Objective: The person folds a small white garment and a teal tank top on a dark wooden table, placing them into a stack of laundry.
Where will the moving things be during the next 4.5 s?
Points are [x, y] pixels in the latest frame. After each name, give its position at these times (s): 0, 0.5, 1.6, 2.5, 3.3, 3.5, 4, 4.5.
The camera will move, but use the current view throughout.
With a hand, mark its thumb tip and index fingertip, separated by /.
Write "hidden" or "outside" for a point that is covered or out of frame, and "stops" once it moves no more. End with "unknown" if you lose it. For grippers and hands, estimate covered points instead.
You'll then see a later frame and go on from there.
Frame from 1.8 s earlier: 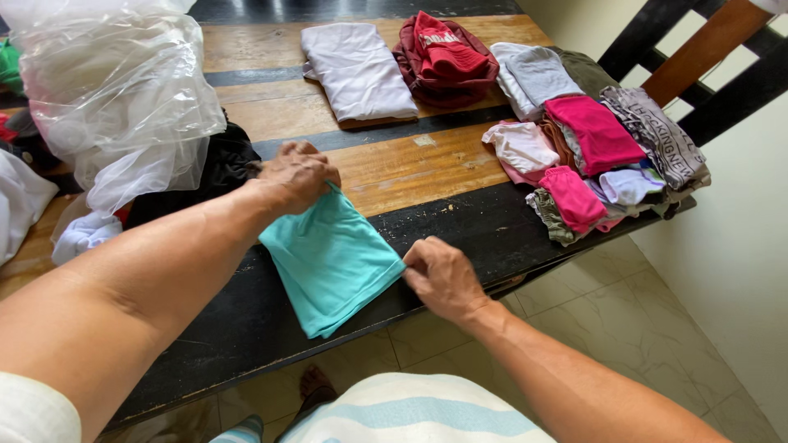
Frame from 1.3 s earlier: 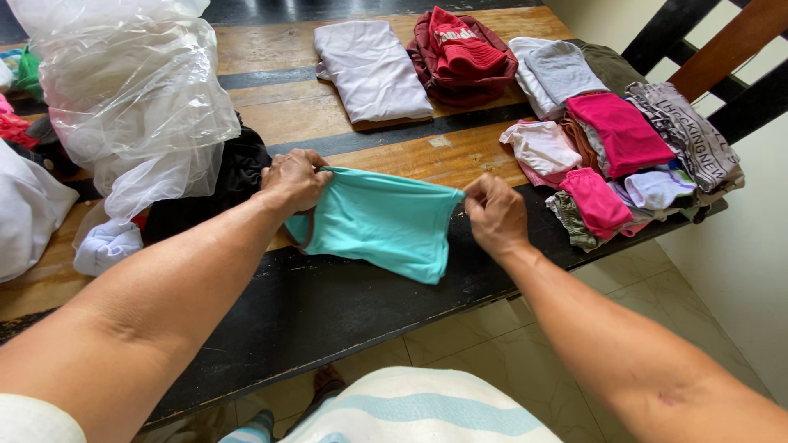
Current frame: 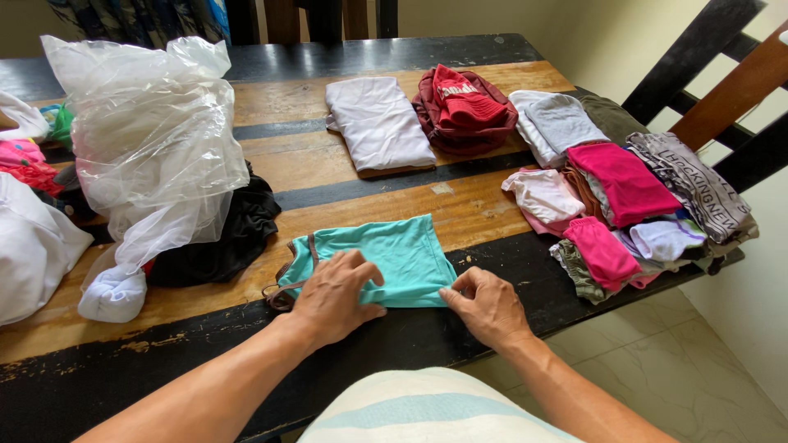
left hand: [383, 314]/[381, 280] [344, 313]/[338, 301] [375, 302]/[353, 235] [351, 294]/[333, 219] [404, 303]/[382, 252] [416, 324]/[381, 260] [403, 306]/[365, 259] [408, 313]/[359, 263]
right hand: [442, 294]/[460, 293] [449, 293]/[461, 299] [388, 268]/[390, 231] [411, 258]/[422, 221] [435, 275]/[426, 264] [434, 265]/[423, 253] [402, 268]/[384, 235] [391, 280]/[377, 240]

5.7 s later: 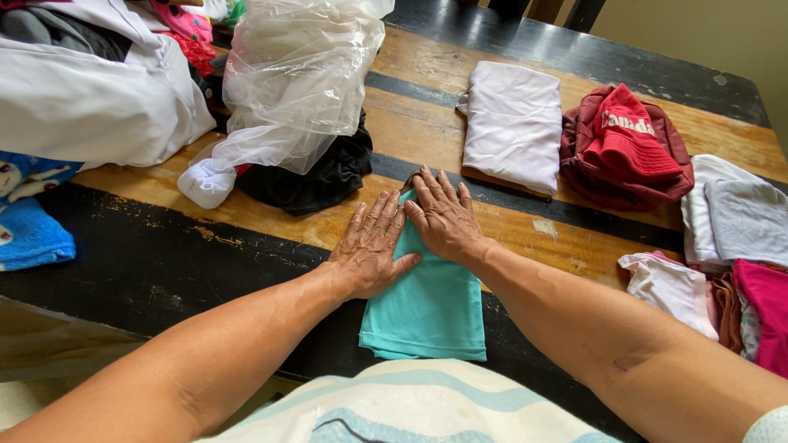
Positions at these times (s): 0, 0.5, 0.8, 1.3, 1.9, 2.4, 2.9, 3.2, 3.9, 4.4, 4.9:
teal tank top: [426, 273] [426, 273] [426, 273] [426, 273] [426, 273] [426, 273] [428, 270] [428, 267] [427, 263] [429, 266] [417, 314]
left hand: [418, 259]/[401, 205] [418, 260]/[401, 204] [420, 280]/[406, 220] [410, 287]/[397, 229] [414, 338]/[414, 276] [404, 388]/[397, 352] [389, 349]/[393, 330] [396, 328]/[391, 319] [401, 323]/[395, 311] [401, 320]/[394, 317] [391, 289]/[386, 306]
right hand: [410, 207]/[418, 177] [413, 213]/[418, 181] [397, 214]/[400, 178] [405, 224]/[411, 186] [448, 359]/[442, 331] [471, 383]/[471, 364] [481, 345]/[483, 338] [438, 385]/[461, 328] [426, 352]/[438, 328] [468, 340]/[475, 329] [467, 307]/[462, 319]

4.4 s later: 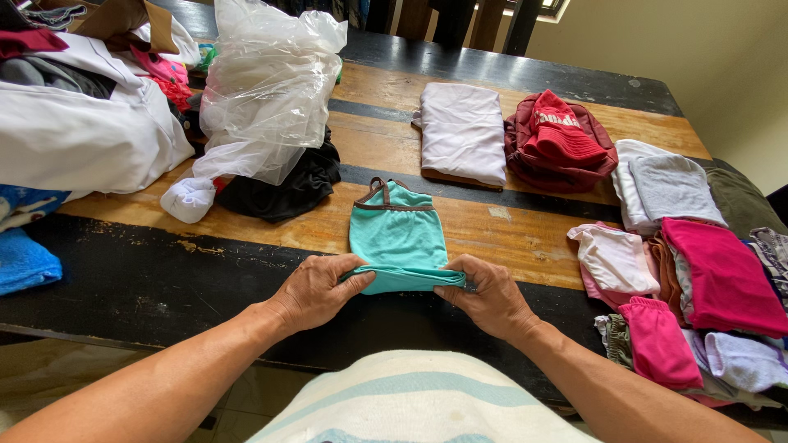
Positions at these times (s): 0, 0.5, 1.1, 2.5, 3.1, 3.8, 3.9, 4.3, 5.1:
teal tank top: [398, 244] [393, 290] [396, 258] [405, 251] [391, 249] stops
left hand: [373, 277]/[369, 281] [363, 255]/[361, 275] [360, 219]/[357, 232] [416, 274]/[397, 217] [415, 279]/[386, 218] [413, 280]/[386, 218] [412, 279]/[385, 217] [411, 279]/[385, 219] [410, 272]/[384, 215]
right hand: [436, 292]/[441, 284] [432, 265]/[430, 280] [432, 220]/[427, 237] [442, 215]/[445, 219] [408, 260]/[426, 219] [409, 242]/[412, 238] [409, 239]/[412, 238] [427, 228]/[431, 230] [469, 232]/[475, 237]

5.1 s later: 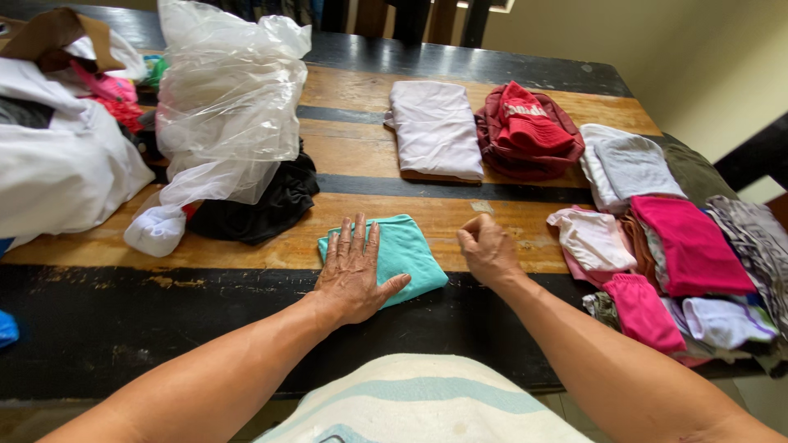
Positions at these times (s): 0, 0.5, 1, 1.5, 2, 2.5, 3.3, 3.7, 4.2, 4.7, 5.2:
teal tank top: [384, 258] [378, 252] [404, 262] [397, 256] [393, 264] [393, 268] [379, 270] [406, 250] [454, 259] [587, 244] [679, 207]
left hand: [407, 280]/[373, 223] [429, 305]/[431, 255] [423, 287]/[437, 250] [391, 292]/[392, 230] [393, 296]/[385, 236] [389, 302]/[380, 238] [368, 303]/[364, 239] [343, 206]/[349, 238] [437, 238]/[433, 248] [548, 211]/[549, 226] [649, 196]/[639, 200]
right hand: [459, 231]/[464, 235] [528, 280]/[536, 284] [469, 279]/[489, 253] [375, 263]/[398, 232] [450, 275]/[479, 275] [406, 273]/[420, 280] [391, 264]/[391, 259] [434, 249]/[421, 242] [509, 228]/[469, 233] [644, 210]/[603, 218] [736, 183]/[695, 189]

